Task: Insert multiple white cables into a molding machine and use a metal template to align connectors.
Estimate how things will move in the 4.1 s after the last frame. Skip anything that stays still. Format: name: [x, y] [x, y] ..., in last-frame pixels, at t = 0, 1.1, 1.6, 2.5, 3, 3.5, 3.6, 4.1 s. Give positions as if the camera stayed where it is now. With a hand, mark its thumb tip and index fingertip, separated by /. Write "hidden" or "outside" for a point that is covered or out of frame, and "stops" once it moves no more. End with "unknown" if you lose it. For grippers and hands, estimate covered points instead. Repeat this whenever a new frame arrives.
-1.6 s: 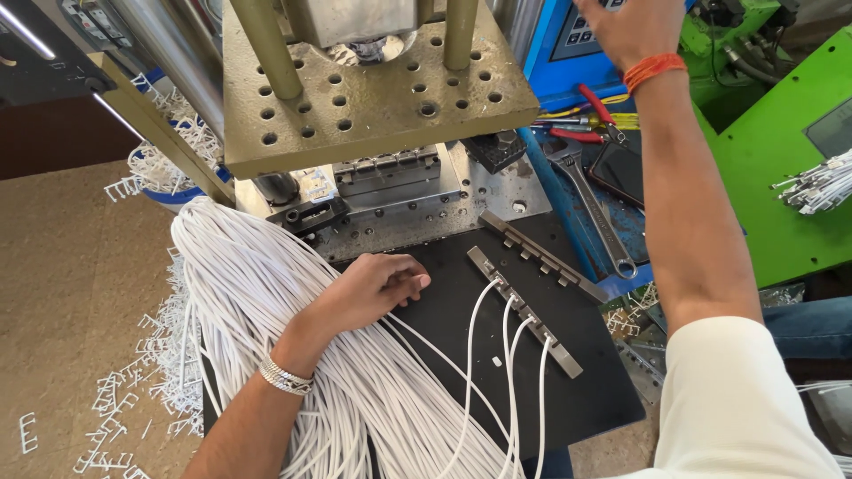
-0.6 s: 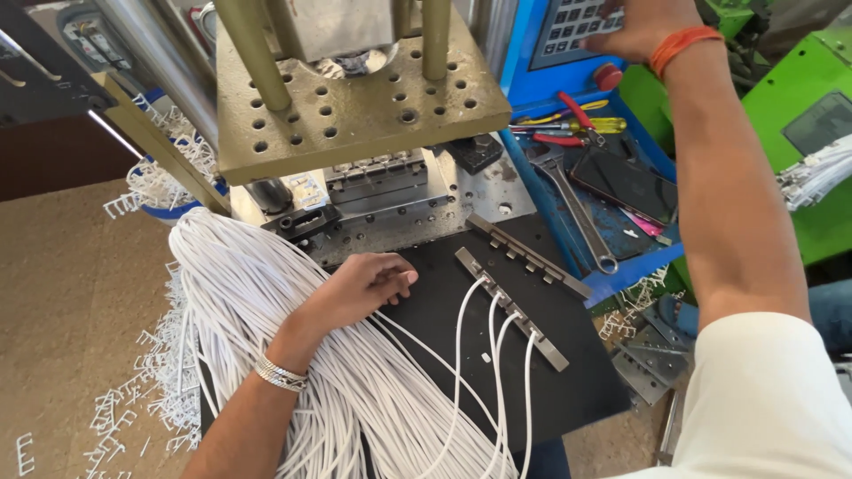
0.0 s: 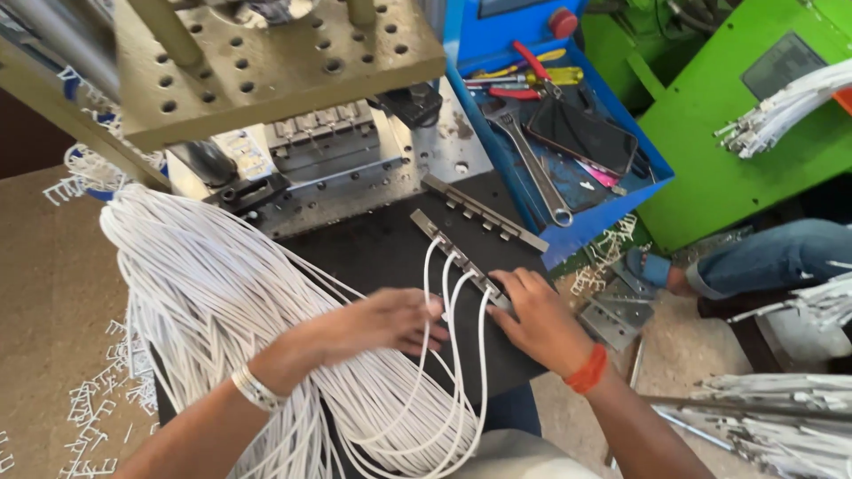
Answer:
slotted metal template bar: [465, 262] hidden [336, 125] [349, 137] [345, 136] [340, 135] [338, 135] [325, 132]
set of four white cables: [453, 346] [374, 240] [369, 233] [384, 232] [381, 234] [381, 226] [380, 224] [371, 226]
left hand: [432, 300]/[440, 313] [351, 178]/[367, 195] [318, 153]/[303, 139] [321, 161]/[303, 135] [320, 155]/[305, 144] [316, 181]/[311, 140] [312, 177]/[310, 139] [330, 162]/[311, 131]
right hand: [492, 316]/[494, 277] [382, 105]/[374, 86] [363, 125]/[368, 108] [356, 107]/[355, 99] [329, 124]/[330, 117] [328, 111]/[328, 99] [326, 111]/[326, 101] [348, 138]/[349, 110]

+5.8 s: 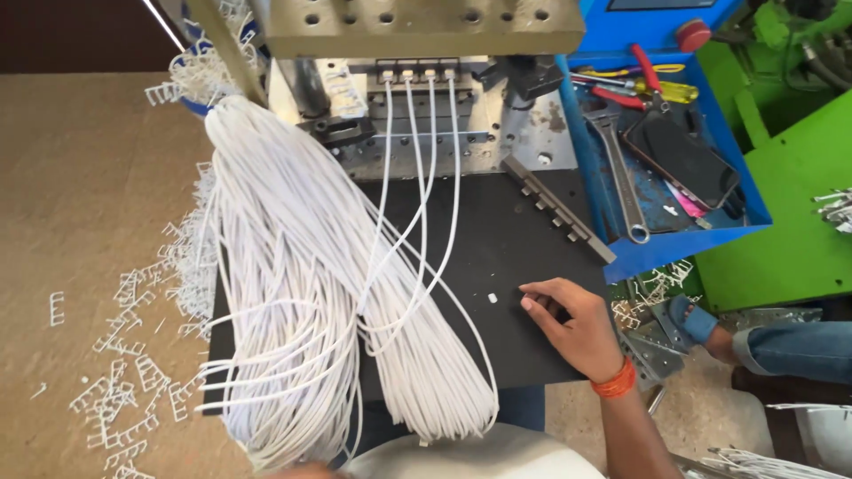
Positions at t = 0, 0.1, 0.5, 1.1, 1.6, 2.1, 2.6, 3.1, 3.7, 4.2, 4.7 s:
slotted metal template bar: [558, 210] [558, 210] [558, 210] [555, 213] [534, 251] [553, 238] [553, 238] [553, 238] [567, 223] [575, 231] [581, 234]
set of four white cables: hidden hidden hidden [394, 406] [382, 410] [500, 399] [575, 300] [586, 310] [582, 338] [583, 339] [566, 333]
right hand: [526, 306]/[525, 289] [524, 320]/[526, 293] [546, 384]/[544, 321] [572, 266]/[582, 232] [570, 300]/[570, 281] [544, 441]/[532, 419] [628, 310]/[603, 290] [601, 291]/[579, 283] [616, 285]/[576, 289] [617, 290]/[575, 290] [610, 289]/[578, 269]

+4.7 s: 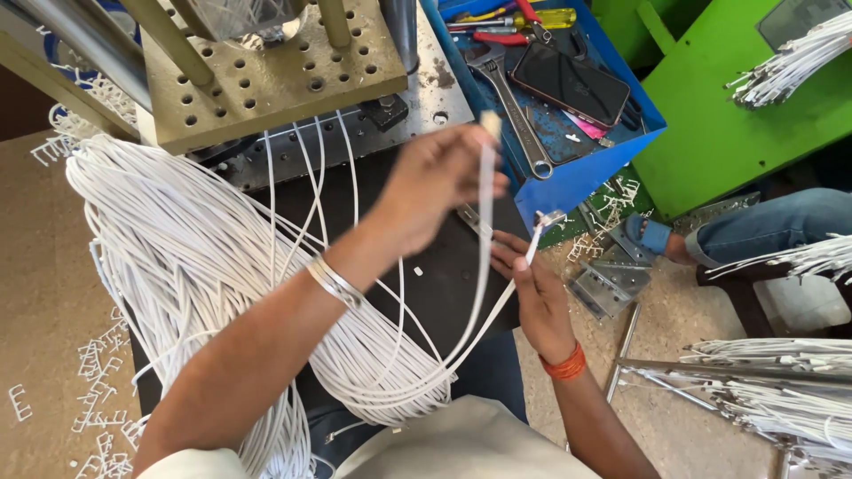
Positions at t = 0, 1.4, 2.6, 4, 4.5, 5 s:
slotted metal template bar: [473, 221] [480, 221] [475, 212] [438, 226] [422, 240] [422, 240]
set of four white cables: [315, 186] [315, 186] [315, 186] [350, 217] [355, 218] [353, 225]
set of four white cables: [486, 313] [447, 341] [425, 318] [418, 306] stops
left hand: [492, 160]/[501, 164] [464, 213]/[462, 213] [481, 228]/[481, 223] [328, 155]/[340, 149] [333, 156]/[352, 157] [337, 162]/[354, 155]
right hand: [519, 260]/[493, 246] [528, 252]/[498, 246] [518, 259]/[486, 260] [475, 276]/[478, 244] [440, 199]/[424, 200] [370, 198]/[350, 184]

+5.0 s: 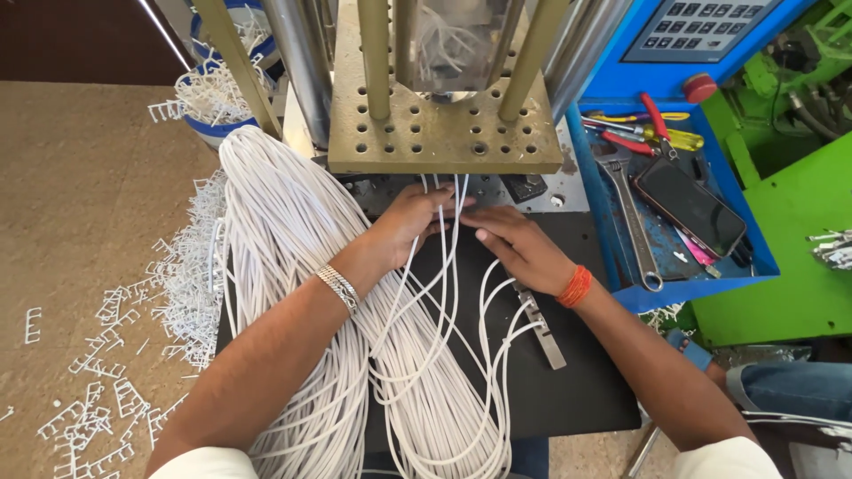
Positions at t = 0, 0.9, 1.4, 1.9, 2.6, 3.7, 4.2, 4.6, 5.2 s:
slotted metal template bar: hidden hidden hidden hidden hidden [441, 124] [440, 123] [448, 121] [556, 214]
set of four white cables: [439, 253] [436, 249] [436, 248] [437, 249] [439, 246] [444, 240] [447, 236] [454, 235] [127, 438]
white plastic runner scrap: hidden hidden hidden hidden hidden [481, 160] [165, 232] hidden hidden
left hand: [448, 191]/[460, 189] [454, 187]/[464, 193] [454, 187]/[464, 195] [453, 188]/[464, 194] [453, 186]/[463, 193] [458, 186]/[465, 197] [459, 187]/[463, 199] [461, 188]/[471, 201] [84, 441]/[145, 428]
right hand: [480, 236]/[462, 216] [510, 215]/[498, 212] [510, 216]/[497, 212] [512, 216]/[498, 212] [507, 203]/[498, 198] [513, 172]/[513, 162] [486, 116]/[483, 102] [490, 101]/[491, 97] [582, 239]/[598, 244]

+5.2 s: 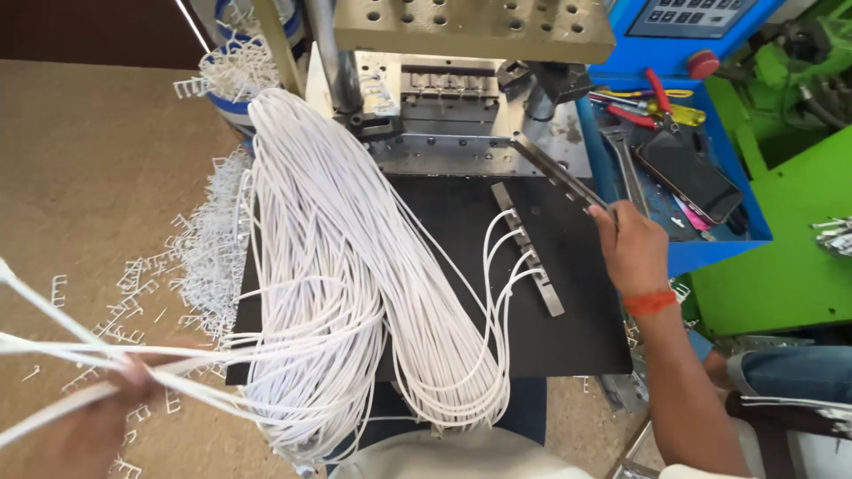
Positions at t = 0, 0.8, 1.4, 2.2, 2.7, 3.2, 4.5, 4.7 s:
slotted metal template bar: [566, 178] [567, 204] stops
slotted metal template bar: [527, 249] [556, 204] [515, 150] [468, 87] [469, 92] [461, 81] stops
set of four white cables: [495, 313] [526, 298] [461, 188] [480, 189] [477, 191] [468, 186] stops
left hand: [107, 360]/[162, 359] [531, 301]/[537, 314] [468, 133]/[473, 158] [441, 108]/[440, 80] [439, 100]/[441, 83] [437, 86]/[441, 72] [435, 41]/[438, 32] [436, 40]/[431, 34]
right hand: [592, 210]/[608, 217] [592, 225]/[588, 220] [504, 65]/[506, 49] [490, 91]/[498, 74] [467, 76]/[470, 70] [524, 230]/[522, 202] [560, 289]/[557, 277] [562, 289]/[559, 278]

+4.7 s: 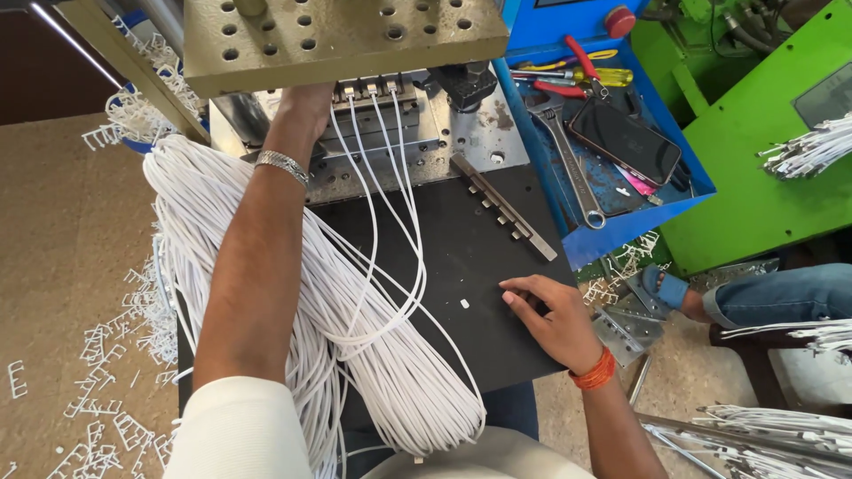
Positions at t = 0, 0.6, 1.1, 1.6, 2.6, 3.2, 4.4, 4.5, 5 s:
slotted metal template bar: [505, 208] [505, 208] [505, 208] [505, 208] [485, 263] [488, 260] [518, 233] [516, 228] [522, 238]
set of four white cables: hidden hidden hidden hidden [364, 444] [524, 395] [540, 355] [539, 351] [535, 346]
left hand: [338, 59]/[333, 53] [203, 433]/[221, 398] [360, 423]/[353, 405] [381, 433]/[367, 413] [383, 457]/[386, 467] [513, 432]/[489, 398] [503, 169]/[505, 160] [478, 190]/[477, 179] [486, 215]/[489, 213]
right hand: [508, 297]/[504, 285] [507, 309]/[504, 296] [524, 397]/[518, 323] [544, 373]/[541, 308] [534, 321]/[533, 301] [551, 408]/[532, 377] [575, 274]/[540, 276] [575, 274]/[540, 277] [573, 279]/[539, 268]

